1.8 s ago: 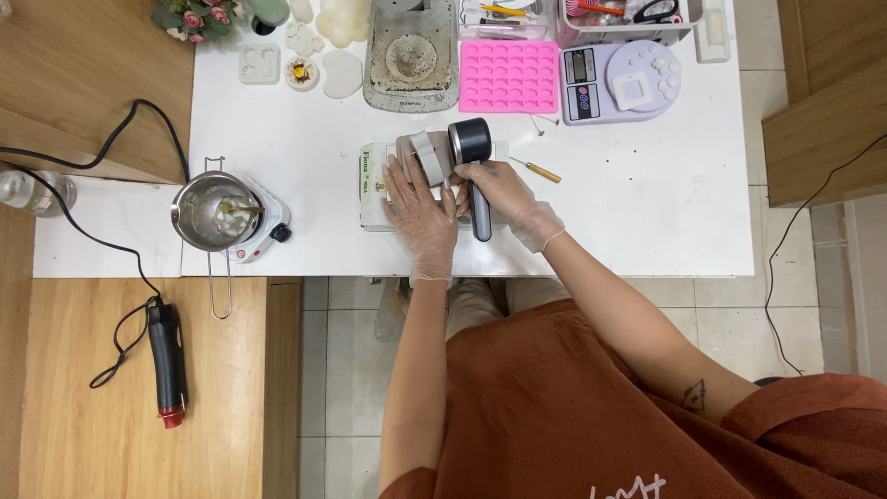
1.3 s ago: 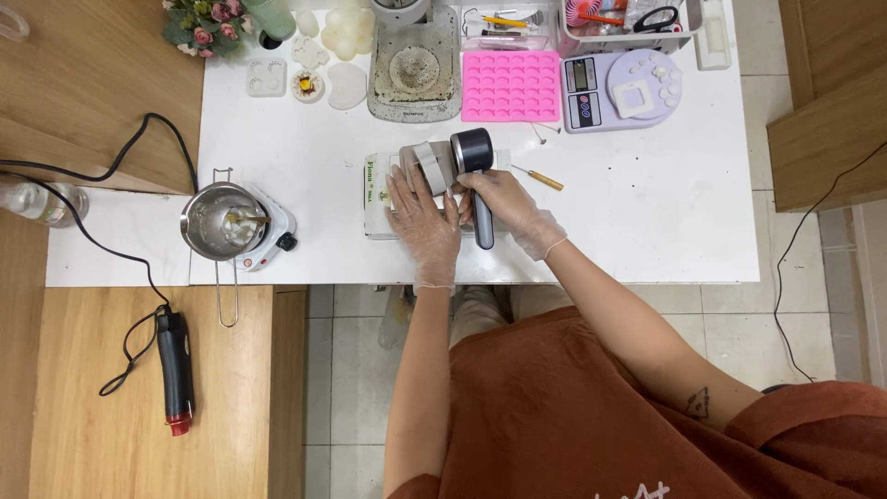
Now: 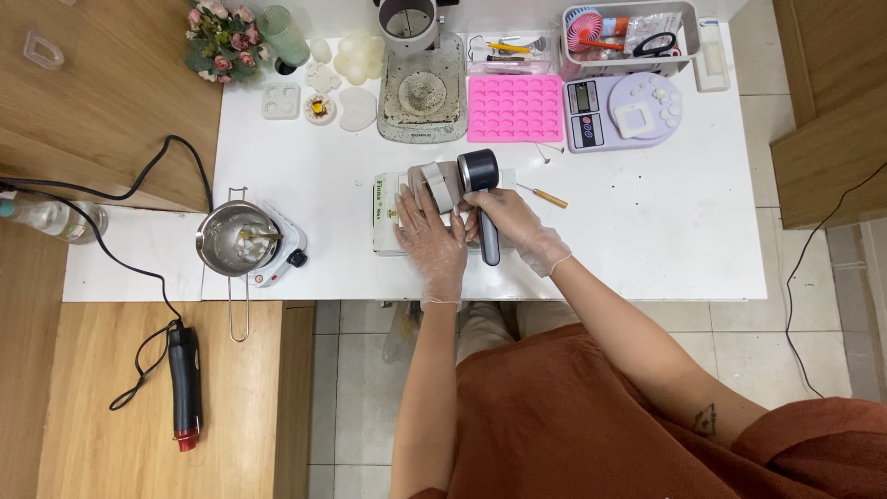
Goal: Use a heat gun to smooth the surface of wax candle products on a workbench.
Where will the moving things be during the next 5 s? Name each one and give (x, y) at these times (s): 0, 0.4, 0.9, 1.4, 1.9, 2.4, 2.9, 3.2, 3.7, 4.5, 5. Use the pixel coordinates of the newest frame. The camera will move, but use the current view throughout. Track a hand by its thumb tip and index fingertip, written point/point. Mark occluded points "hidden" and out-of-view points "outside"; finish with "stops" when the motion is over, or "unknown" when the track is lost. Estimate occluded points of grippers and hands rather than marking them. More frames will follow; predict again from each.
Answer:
left hand: (454, 210)/(418, 184) (455, 211)/(419, 185) (455, 211)/(419, 185) (456, 212)/(418, 185) (454, 212)/(418, 186) (454, 210)/(418, 184) (455, 209)/(419, 184) (454, 208)/(419, 183) (457, 210)/(420, 183) (450, 260)/(482, 257) (492, 281)/(536, 276)
right hand: (469, 194)/(462, 210) (470, 194)/(462, 210) (471, 194)/(463, 210) (471, 194)/(463, 210) (471, 193)/(462, 211) (470, 193)/(462, 211) (472, 193)/(464, 209) (471, 193)/(463, 209) (474, 193)/(466, 212) (485, 194)/(473, 210) (491, 182)/(474, 204)

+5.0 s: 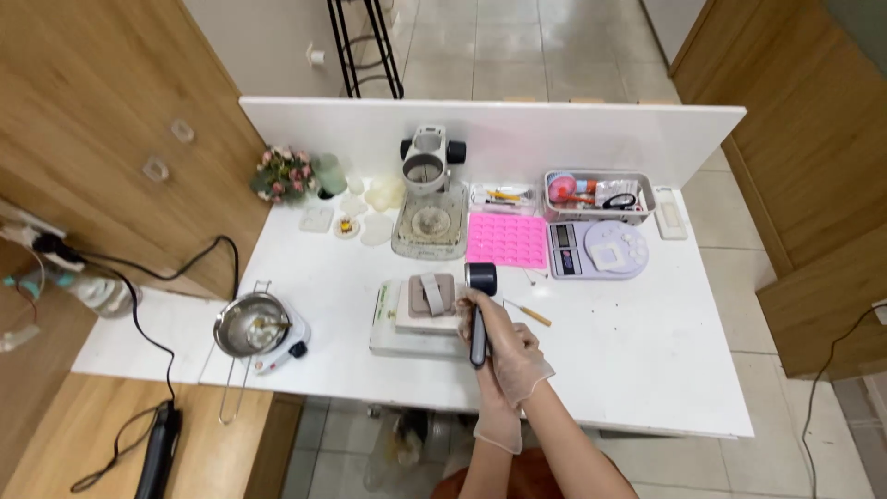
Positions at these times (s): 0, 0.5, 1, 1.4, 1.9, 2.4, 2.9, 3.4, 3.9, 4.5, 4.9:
dark blue handheld blower with grey handle: (480, 301) (474, 307) (475, 322) (471, 326) (455, 331) (460, 334) (469, 333) (483, 322) (500, 314) (454, 313) (396, 344)
left hand: (476, 390)/(519, 389) (468, 335)/(510, 335) (483, 339)/(515, 340) (476, 340)/(505, 337) (449, 341)/(490, 344) (465, 348)/(464, 326) (470, 349)/(473, 329) (463, 344)/(497, 326) (469, 340)/(484, 343) (467, 342)/(448, 322) (397, 344)/(416, 335)
right hand: (472, 293)/(459, 310) (474, 329)/(464, 351) (468, 313)/(455, 337) (463, 317)/(452, 342) (452, 324)/(442, 348) (454, 324)/(441, 348) (467, 323)/(451, 346) (479, 312)/(466, 332) (499, 301)/(483, 317) (442, 327)/(456, 324) (421, 353)/(422, 347)

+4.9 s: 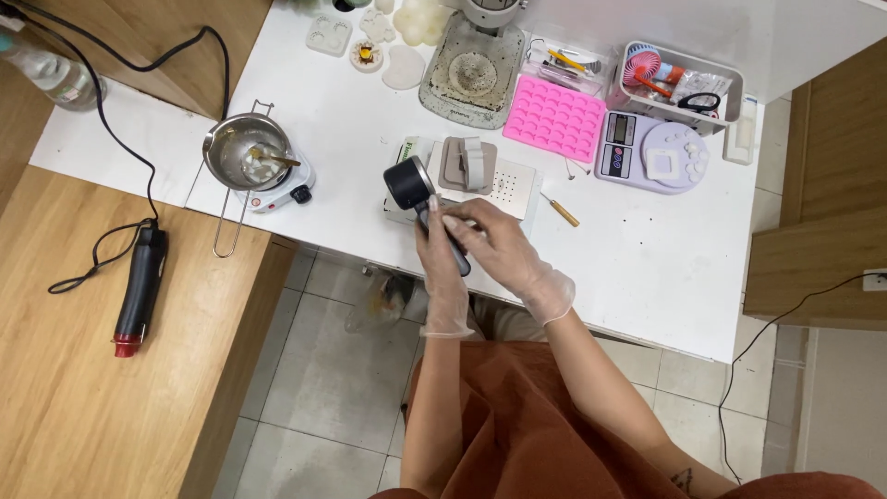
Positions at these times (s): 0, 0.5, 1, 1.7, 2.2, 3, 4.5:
dark blue handheld blower with grey handle: (421, 207) (420, 197) (422, 195) (439, 193) stops
left hand: (423, 207)/(441, 201) (439, 204)/(443, 206) (440, 205)/(442, 206) (461, 206)/(459, 195) (458, 198)/(455, 191) stops
right hand: (455, 222)/(453, 216) (526, 177)/(518, 179) (473, 200)/(487, 119) (529, 139)/(505, 126) (533, 135)/(503, 132) (523, 151)/(505, 148) (512, 153)/(503, 158)

